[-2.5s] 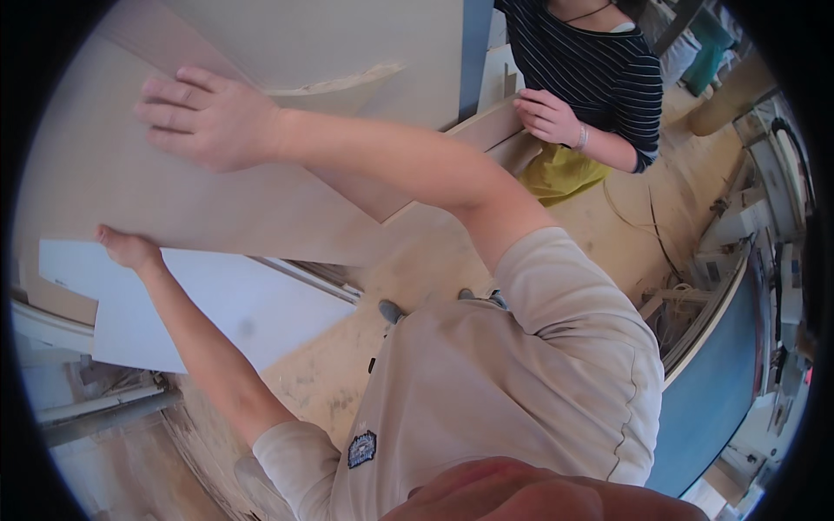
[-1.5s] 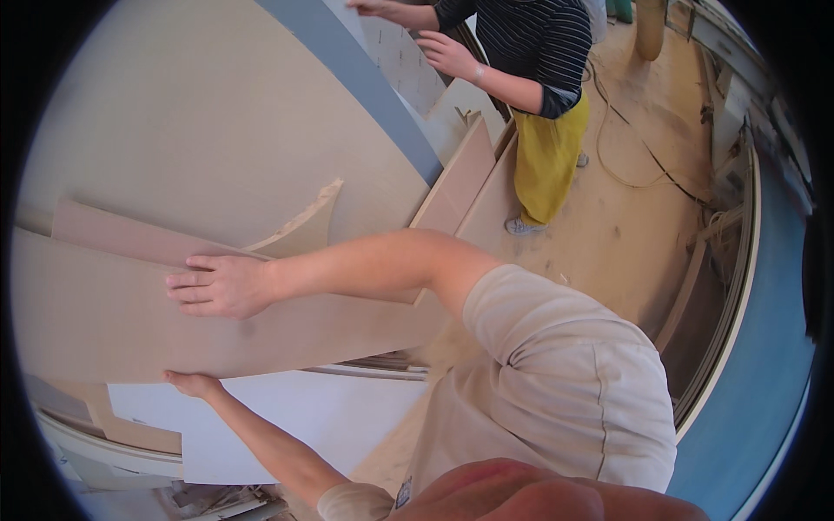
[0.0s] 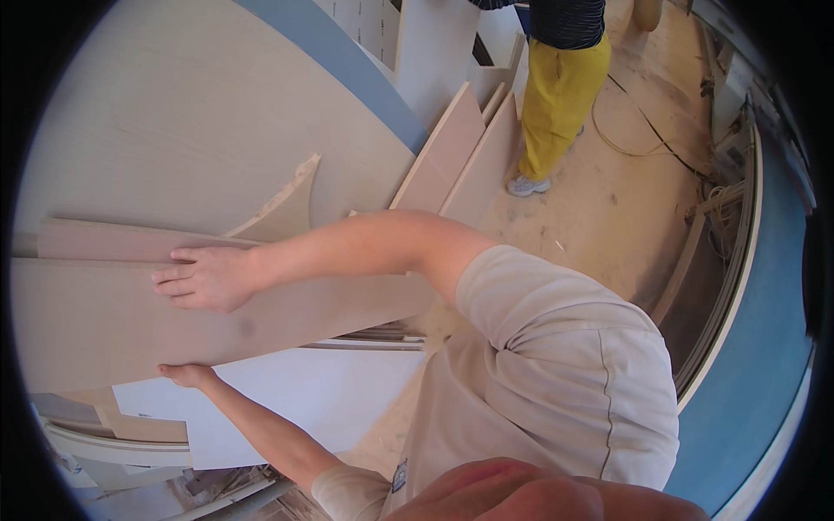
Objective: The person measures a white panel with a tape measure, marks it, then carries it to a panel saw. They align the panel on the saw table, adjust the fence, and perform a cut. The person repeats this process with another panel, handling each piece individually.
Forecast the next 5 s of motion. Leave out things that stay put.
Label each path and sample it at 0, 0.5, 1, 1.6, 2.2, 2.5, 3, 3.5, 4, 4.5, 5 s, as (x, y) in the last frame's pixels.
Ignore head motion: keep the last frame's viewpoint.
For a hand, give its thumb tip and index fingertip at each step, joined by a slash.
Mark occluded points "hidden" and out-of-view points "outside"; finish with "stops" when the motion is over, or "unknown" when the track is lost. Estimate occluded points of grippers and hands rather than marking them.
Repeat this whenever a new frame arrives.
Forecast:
long tan board: (150, 319) (156, 317) (171, 263) (194, 258) (177, 234) (186, 227) stops
blue tape measure: (484, 328) (484, 328) (484, 328) (484, 328) hidden hidden hidden (693, 363) (729, 394) (768, 291) (633, 320)
left hand: (157, 371)/(158, 347) (156, 369)/(159, 346) (172, 334)/(170, 325) (172, 316)/(168, 312) (247, 306)/(245, 303) (388, 317)/(389, 311) (447, 335)/(453, 334) (379, 399)/(381, 398) (319, 408)/(327, 409) (441, 392)/(446, 393) (627, 297)/(605, 260)
right hand: (203, 302)/(177, 299) (231, 300)/(202, 297) (351, 298)/(327, 295) (472, 286)/(472, 281) (470, 293)/(475, 284) (453, 312)/(457, 296) (449, 352)/(448, 335) (668, 341)/(667, 338) (702, 314)/(701, 310) (760, 304)/(759, 293) (622, 292)/(626, 287)

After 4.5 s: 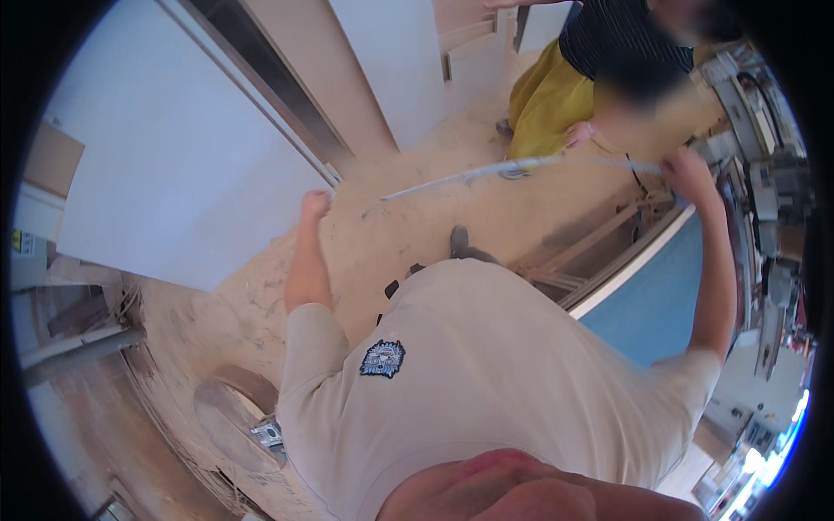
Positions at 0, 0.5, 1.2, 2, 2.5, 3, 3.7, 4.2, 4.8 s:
blue tape measure: (678, 180) (518, 58) outside outside outside outside (456, 55) (428, 26) outside
left hand: (327, 193)/(331, 197) (537, 119)/(527, 94) (366, 159)/(360, 165) (479, 163)/(481, 166) (529, 191)/(529, 199) (511, 183)/(510, 190) (509, 171)/(512, 173) (427, 135)/(426, 137) (389, 70)/(389, 71)
right hand: (666, 165)/(666, 160) (533, 49)/(537, 47) outside outside outside outside (449, 51)/(449, 50) outside/(416, 1) outside

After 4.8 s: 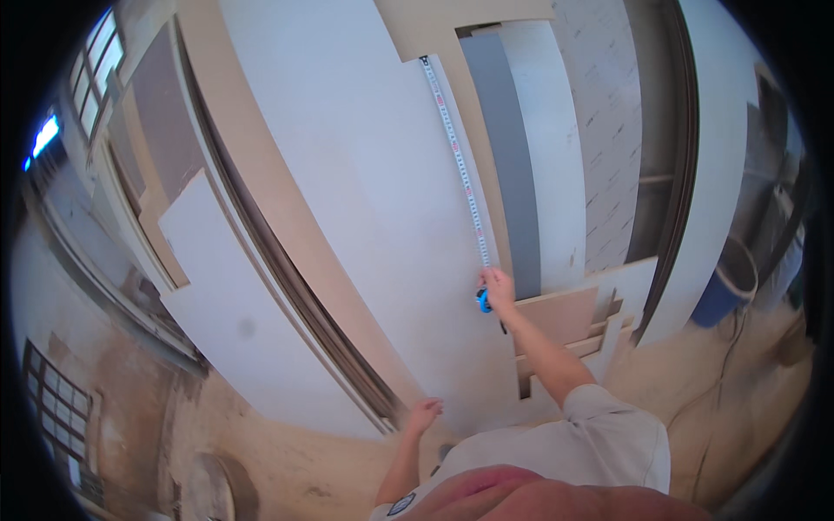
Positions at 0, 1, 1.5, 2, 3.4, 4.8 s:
blue tape measure: (486, 300) (476, 308) (488, 370) (495, 369) (488, 397) (451, 498)
left hand: (439, 403)/(441, 401) (407, 328)/(408, 333) (472, 319)/(481, 307) (472, 336)/(486, 324) (483, 349)/(492, 338) (483, 347)/(493, 338)
right hand: (485, 268)/(480, 278) (483, 280)/(477, 292) (500, 347)/(494, 356) (502, 344)/(496, 353) (483, 366)/(475, 371) (473, 479)/(463, 477)

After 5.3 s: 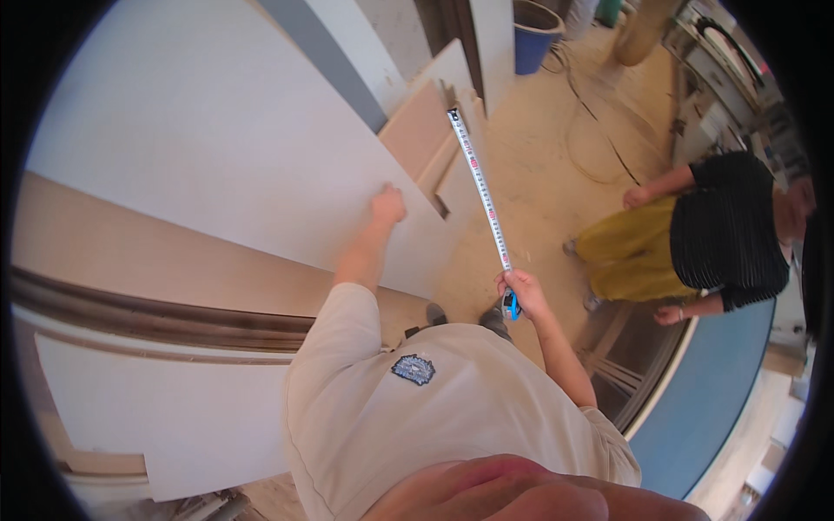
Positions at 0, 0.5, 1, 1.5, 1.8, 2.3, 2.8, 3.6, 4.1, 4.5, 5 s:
blue tape measure: (512, 303) (354, 139) (371, 159) (441, 210) (434, 211) (436, 208) (435, 208) (454, 212) (462, 268) (330, 194) (337, 158)
left hand: (398, 207)/(395, 196) (378, 324)/(378, 326) (389, 307)/(386, 301) (397, 206)/(395, 184) (395, 206)/(394, 183) (385, 194)/(381, 173) (376, 192)/(374, 179) (356, 230)/(345, 224) (442, 282)/(443, 284) (339, 204)/(322, 207) (344, 166)/(328, 167)
right hand: (502, 269)/(494, 278) (329, 107)/(326, 123) (346, 138)/(347, 151) (414, 196)/(413, 209) (410, 196)/(409, 208) (408, 197)/(411, 210) (407, 199)/(409, 212) (411, 215)/(408, 224) (442, 275)/(438, 275) (412, 244)/(412, 247) (416, 234)/(414, 239)

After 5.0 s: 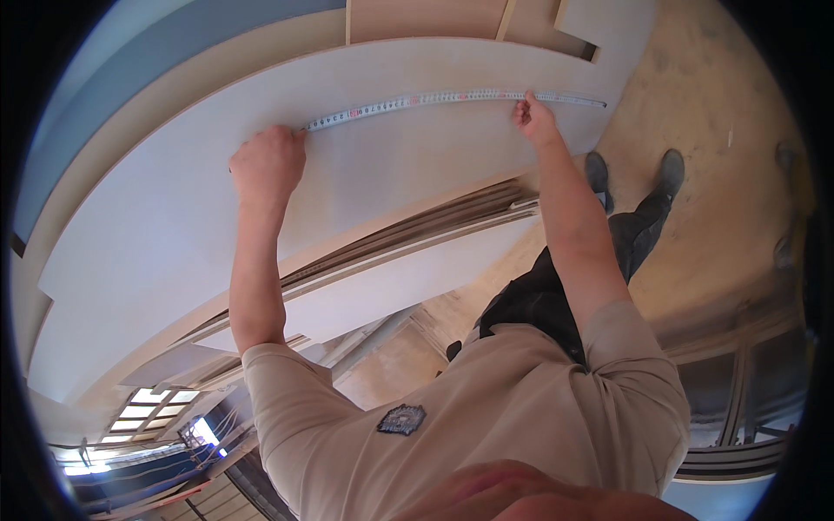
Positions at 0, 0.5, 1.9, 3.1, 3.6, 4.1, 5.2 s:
white notched panel: (222, 195) (222, 195) (222, 195) (254, 181) (238, 171) (259, 354) (341, 452)
blue tape measure: (280, 141) (526, 248) (560, 332) (496, 236) hidden hidden hidden
left hand: (301, 134)/(282, 152) (538, 193)/(531, 187) (583, 278)/(585, 263) (319, 191)/(335, 175) (324, 218)/(345, 208) (311, 369)/(331, 352) (336, 449)/(349, 441)
right hand: (526, 89)/(523, 99) (547, 198)/(538, 198) (588, 282)/(591, 261) (262, 26)/(277, 24) (214, 61)/(227, 33) (197, 364)/(176, 293) (317, 454)/(301, 433)

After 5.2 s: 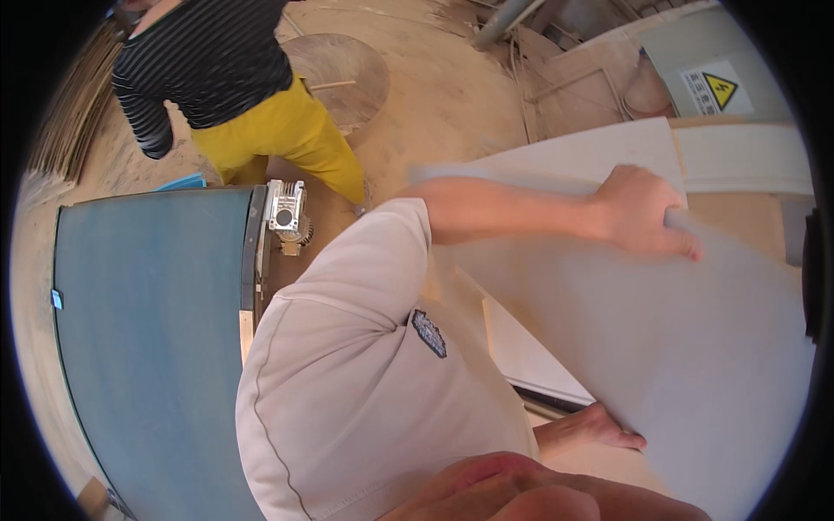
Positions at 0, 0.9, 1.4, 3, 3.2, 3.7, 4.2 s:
white notched panel: (665, 326) outside outside hidden hidden hidden hidden
left hand: (692, 262)/(642, 212) outside outside unknown
right hand: (650, 440)/(665, 410) (592, 55)/(611, 41) outside unknown

